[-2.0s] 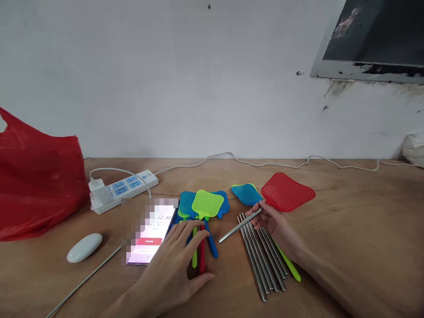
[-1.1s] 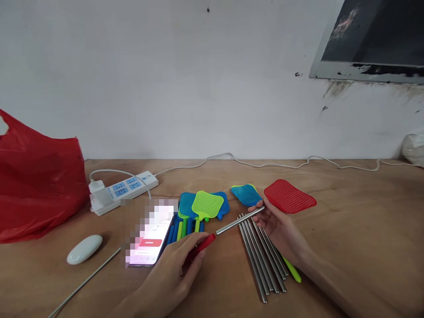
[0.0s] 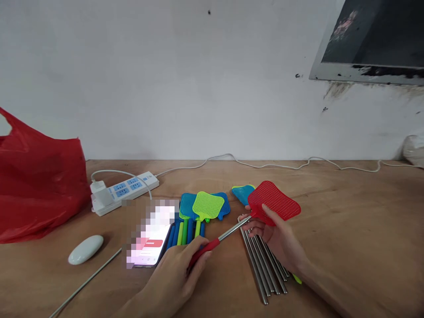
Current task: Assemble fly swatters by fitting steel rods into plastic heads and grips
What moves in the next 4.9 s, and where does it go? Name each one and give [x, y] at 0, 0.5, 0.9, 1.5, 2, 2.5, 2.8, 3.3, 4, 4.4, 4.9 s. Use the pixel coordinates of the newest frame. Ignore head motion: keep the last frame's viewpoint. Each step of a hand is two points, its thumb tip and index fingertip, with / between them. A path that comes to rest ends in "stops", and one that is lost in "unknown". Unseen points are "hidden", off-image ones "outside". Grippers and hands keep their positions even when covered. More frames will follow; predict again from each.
red swatter head with steel rod: [260, 211] [257, 213] [262, 208] [258, 198] [255, 201] [256, 203] [261, 203] stops
red plastic grip: [203, 252] [203, 252] [215, 258] [306, 257] [308, 256] [302, 261] [297, 248] stops
telescopic steel rod: [253, 263] [253, 263] [253, 263] [253, 263] [253, 263] [253, 263] [253, 263] [249, 258] [238, 242] [229, 234] [224, 251]
left hand: [209, 252]/[212, 252] [208, 253]/[211, 256] [211, 258]/[215, 262] [209, 256]/[212, 265] [208, 255]/[212, 263] [204, 249]/[210, 246] [205, 250]/[210, 250] [204, 247]/[209, 250] [208, 251]/[212, 255] [205, 248]/[209, 254] [209, 256]/[206, 262]
right hand: [260, 205]/[248, 210] [254, 210]/[244, 216] [252, 216]/[245, 219] [261, 204]/[264, 211] [265, 209]/[266, 211] [263, 210]/[265, 212] [249, 228]/[255, 229] [244, 245]/[251, 251] [245, 233]/[240, 235] [245, 226]/[244, 222] [237, 248]/[236, 251]

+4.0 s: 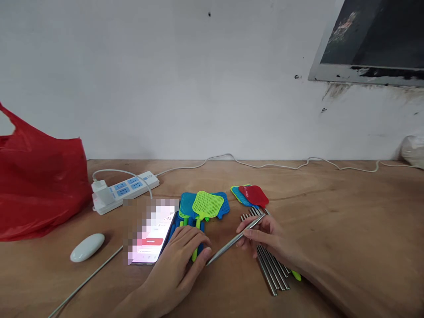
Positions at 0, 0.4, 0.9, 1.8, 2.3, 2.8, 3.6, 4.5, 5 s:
telescopic steel rod: [236, 239] [227, 233] [223, 249] [222, 239] [224, 248] [224, 243] [224, 241] [220, 243] [221, 236]
left hand: [207, 249]/[211, 254] [204, 246]/[208, 252] [208, 255]/[205, 261] [204, 247]/[198, 257] [209, 253]/[203, 263] [207, 251]/[201, 261] [206, 249]/[197, 263] [203, 247]/[196, 262] [201, 240]/[196, 250]
right hand: [243, 232]/[239, 233] [244, 225]/[243, 221] [235, 247]/[235, 250] [248, 232]/[245, 239] [241, 242]/[244, 251] [247, 238]/[248, 250] [250, 232]/[249, 244] [243, 237]/[245, 249] [242, 236]/[242, 239]

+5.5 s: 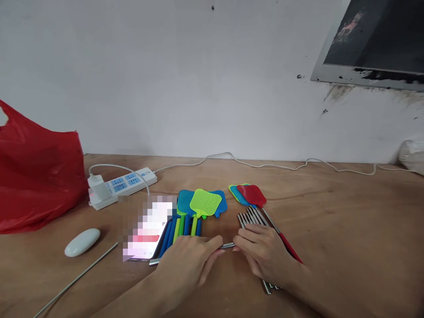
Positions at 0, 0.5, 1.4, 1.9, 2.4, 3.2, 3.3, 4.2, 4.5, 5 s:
telescopic steel rod: [223, 246] [218, 244] [222, 243] [215, 230] [216, 235] [215, 222] [216, 222] [222, 235] [226, 236] [236, 207]
left hand: [219, 249]/[213, 261] [205, 248]/[200, 256] [209, 249]/[204, 261] [197, 235]/[193, 236] [193, 238]/[184, 246] [188, 228]/[183, 231] [189, 230]/[183, 235] [211, 241]/[205, 246] [204, 244]/[199, 255] [195, 218]/[190, 219]
right hand: [240, 239]/[243, 256] [239, 242]/[238, 246] [241, 236]/[242, 248] [252, 225]/[254, 227] [252, 235]/[254, 240] [260, 211]/[268, 229] [256, 215]/[263, 232] [241, 228]/[252, 250] [245, 224]/[255, 247] [262, 203]/[257, 214]

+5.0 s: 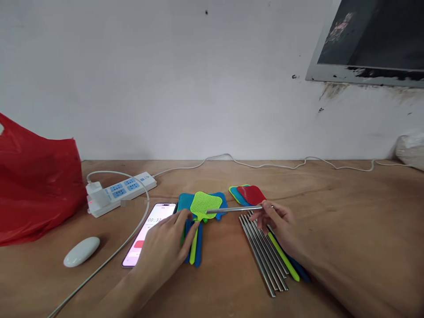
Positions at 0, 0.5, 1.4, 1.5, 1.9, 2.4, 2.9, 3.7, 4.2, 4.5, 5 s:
telescopic steel rod: [237, 209] [243, 226] [243, 227] [243, 227] [241, 217] [244, 222] [245, 226] [259, 225] [260, 229] stops
blue plastic grip: [187, 238] [188, 236] [190, 241] [190, 241] [202, 249] [208, 249] [212, 253] [305, 274] [308, 278] [305, 274] [301, 276]
blue plastic grip: [199, 245] [199, 245] [205, 245] [207, 246] [219, 249] [210, 244] [216, 247] stops
lime green mesh swatter head: [206, 204] [206, 204] [206, 204] [206, 204] [206, 204] [206, 204] [206, 204] [208, 206] [194, 204] [194, 205] [198, 200]
left hand: [196, 222]/[191, 223] [192, 230]/[182, 242] [191, 241]/[182, 250] [189, 241]/[182, 249] [204, 252]/[202, 256] [206, 253]/[207, 252] [215, 254]/[213, 260] [213, 236]/[221, 225] [215, 221]/[214, 206] [216, 218]/[220, 215] [217, 226]/[223, 209]
right hand: [262, 204]/[258, 216] [262, 202]/[256, 210] [263, 201]/[256, 210] [263, 201]/[256, 210] [265, 200]/[257, 207] [263, 204]/[256, 213] [251, 218]/[239, 227] [249, 214]/[250, 229] stops

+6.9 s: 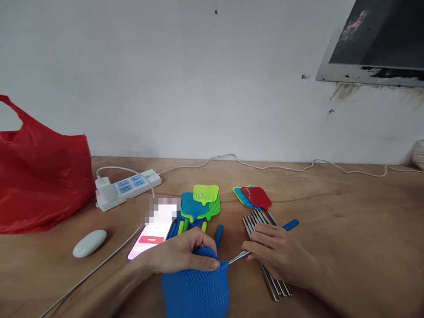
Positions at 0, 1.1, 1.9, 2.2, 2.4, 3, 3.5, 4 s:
telescopic steel rod: [242, 254] [252, 233] [254, 235] [256, 230] [271, 227] [280, 218] [277, 221] [283, 217]
blue plastic grip: [284, 230] [298, 228] [309, 239] [308, 246] [302, 282] [306, 260] [306, 259] [304, 247]
blue mesh swatter head: [195, 284] [208, 244] [208, 238] [210, 221] [248, 183] [260, 184] [258, 192] [265, 193]
telescopic steel rod: [266, 277] [266, 277] [266, 277] [266, 277] [266, 277] [266, 277] [266, 277] [256, 254]
left hand: [223, 271]/[210, 270] [211, 220]/[206, 229] [215, 233]/[210, 234] [207, 201]/[205, 219] [202, 200]/[202, 219] [210, 238]/[206, 248] [210, 238]/[206, 248] [205, 232]/[201, 243]
right hand: [250, 249]/[245, 253] [255, 234]/[251, 235] [254, 238]/[246, 237] [249, 230]/[253, 244] [260, 206]/[255, 221] [268, 202]/[271, 211] [270, 207]/[273, 211] [249, 243]/[257, 249]

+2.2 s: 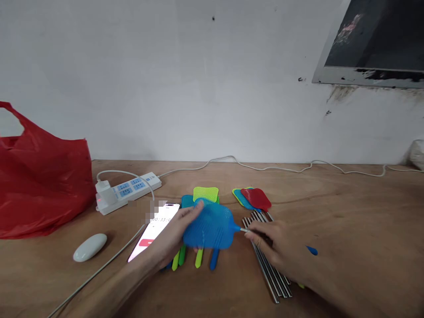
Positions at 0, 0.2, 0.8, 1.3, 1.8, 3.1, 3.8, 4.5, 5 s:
telescopic steel rod: [253, 232] [269, 230] [279, 219] [276, 223] [281, 219] stops
blue plastic grip: [304, 247] [300, 283] [305, 261] [305, 261] [301, 248] stops
blue mesh swatter head: [209, 224] [247, 185] [259, 186] [257, 194] [264, 194] stops
telescopic steel rod: [262, 265] [262, 265] [262, 265] [262, 265] [256, 255] [235, 235] [225, 247] [222, 259] [226, 249]
left hand: [206, 204]/[204, 222] [202, 203]/[201, 221] [210, 240]/[206, 251] [210, 241]/[206, 250] [204, 235]/[202, 246] [220, 248]/[214, 261] [190, 255]/[182, 269] [210, 263]/[200, 278] unknown
right hand: [248, 233]/[253, 246] [259, 208]/[254, 223] [267, 204]/[270, 212] [269, 208]/[273, 212] [249, 245]/[257, 251] [247, 232]/[248, 230] [259, 240]/[267, 251] [256, 258]/[265, 275] [280, 244]/[278, 254]

